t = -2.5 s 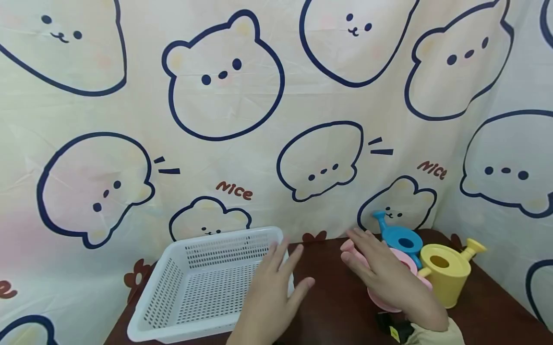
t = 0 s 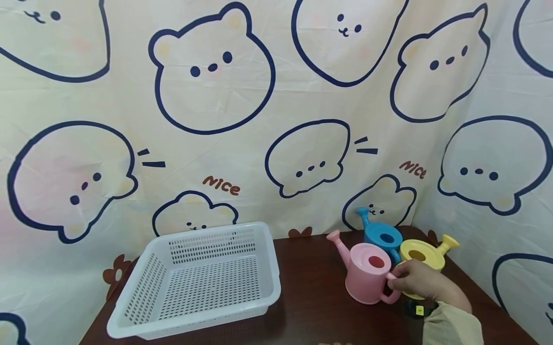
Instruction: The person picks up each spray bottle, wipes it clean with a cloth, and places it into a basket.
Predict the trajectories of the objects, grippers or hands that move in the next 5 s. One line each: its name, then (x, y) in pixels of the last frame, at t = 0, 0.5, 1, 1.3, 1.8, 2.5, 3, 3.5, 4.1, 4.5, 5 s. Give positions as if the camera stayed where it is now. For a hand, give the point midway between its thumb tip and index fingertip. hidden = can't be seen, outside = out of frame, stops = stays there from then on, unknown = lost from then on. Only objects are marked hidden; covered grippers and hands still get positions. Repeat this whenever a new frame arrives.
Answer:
pink watering can: (367, 274) (362, 270) (352, 242) (348, 228) (335, 217) (349, 213) (352, 212) (349, 213) (351, 213) (340, 214) (319, 222)
green cloth: hidden (344, 300) (290, 271) (263, 268) (239, 259) (243, 257) (246, 261) (255, 271) (271, 275) (274, 277) (270, 267)
right hand: (382, 283) (376, 272) (370, 243) (366, 224) (359, 215) (378, 213) (382, 214) (378, 216) (383, 214) (372, 216) (350, 222)

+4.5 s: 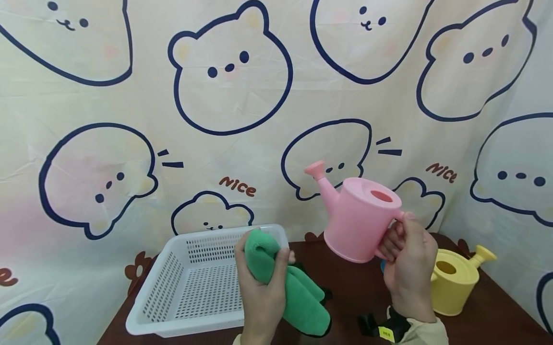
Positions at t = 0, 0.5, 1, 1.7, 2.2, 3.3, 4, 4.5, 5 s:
pink watering can: (361, 220) (338, 228) (337, 231) (335, 237) (338, 233) (335, 237) (343, 231) (337, 233) (327, 240)
green cloth: (289, 284) (285, 273) (296, 261) (304, 270) (307, 270) (301, 274) (304, 271) (302, 271) (297, 270)
left hand: (266, 240) (251, 244) (281, 244) (296, 243) (300, 246) (293, 248) (300, 251) (296, 251) (289, 248)
right hand: (396, 223) (372, 229) (371, 231) (370, 238) (372, 236) (370, 236) (376, 234) (371, 234) (360, 238)

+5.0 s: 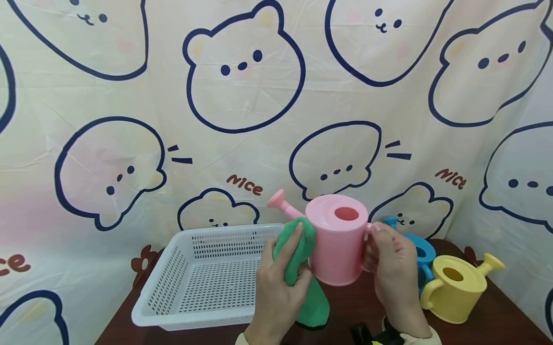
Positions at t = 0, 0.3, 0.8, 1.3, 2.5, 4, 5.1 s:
pink watering can: (336, 240) (341, 235) (360, 224) (360, 223) (336, 232) (353, 210) (333, 222)
green cloth: (305, 268) (306, 268) (310, 268) (312, 269) (309, 266) (318, 268) (311, 263)
left hand: (297, 247) (302, 248) (310, 254) (312, 255) (305, 247) (320, 255) (307, 247)
right hand: (369, 239) (374, 237) (394, 235) (389, 235) (358, 236) (363, 235) (335, 235)

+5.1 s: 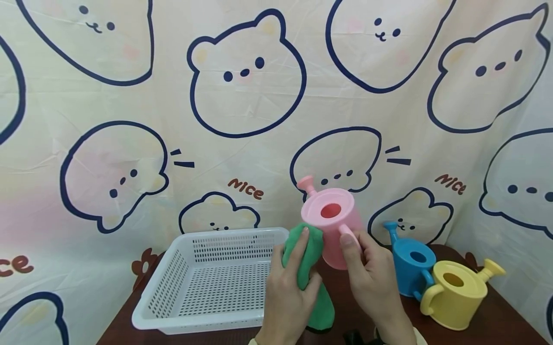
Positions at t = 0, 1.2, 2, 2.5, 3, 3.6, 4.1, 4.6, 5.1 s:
pink watering can: (334, 225) (342, 208) (356, 201) (352, 201) (342, 203) (330, 217) (332, 209) (362, 202) (354, 206)
green cloth: (311, 266) (323, 270) (328, 273) (330, 273) (325, 272) (312, 266) (319, 267) (331, 267) (333, 268)
left hand: (307, 250) (324, 257) (329, 260) (330, 261) (323, 256) (308, 249) (318, 253) (329, 262) (329, 263)
right hand: (335, 238) (342, 237) (355, 239) (345, 241) (335, 241) (319, 245) (331, 240) (381, 235) (394, 227)

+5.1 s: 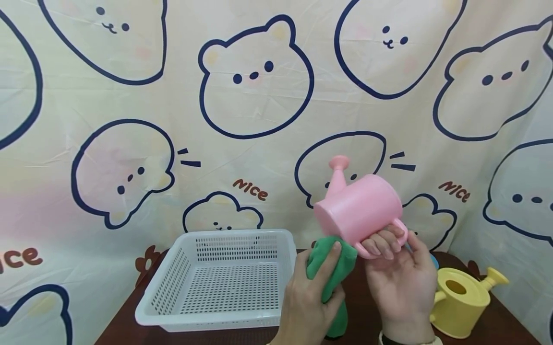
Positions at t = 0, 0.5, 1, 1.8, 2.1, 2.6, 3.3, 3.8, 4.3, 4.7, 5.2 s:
pink watering can: (359, 209) (354, 215) (355, 220) (367, 220) (374, 218) (374, 216) (373, 224) (379, 232) (375, 237) (373, 241) (367, 249)
green cloth: (337, 270) (327, 268) (313, 264) (322, 270) (332, 274) (337, 275) (326, 272) (322, 271) (322, 270) (320, 271) (315, 269)
left hand: (333, 264) (321, 260) (304, 250) (315, 251) (328, 257) (333, 262) (320, 258) (322, 260) (315, 258) (319, 259) (312, 256)
right hand: (399, 231) (395, 231) (394, 236) (404, 240) (408, 240) (407, 238) (410, 237) (418, 239) (414, 238) (414, 240) (408, 245)

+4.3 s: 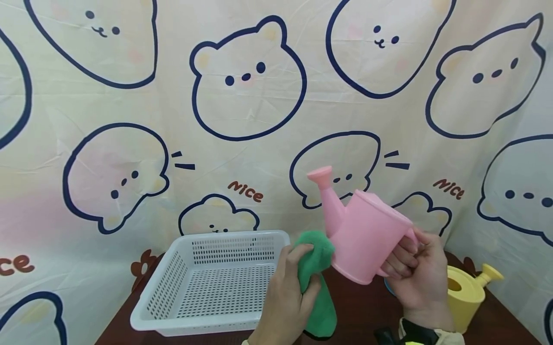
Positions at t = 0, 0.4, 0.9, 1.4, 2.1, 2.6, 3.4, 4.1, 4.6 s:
pink watering can: (369, 237) (367, 240) (361, 248) (354, 253) (353, 250) (363, 244) (364, 251) (360, 258) (361, 262)
green cloth: (316, 270) (314, 272) (309, 270) (299, 263) (303, 265) (311, 276) (304, 291) stops
left hand: (310, 258) (313, 260) (306, 257) (294, 248) (295, 247) (308, 255) (301, 252) (292, 246) (292, 248)
right hand: (407, 237) (407, 239) (401, 244) (398, 248) (399, 250) (407, 247) (408, 250) stops

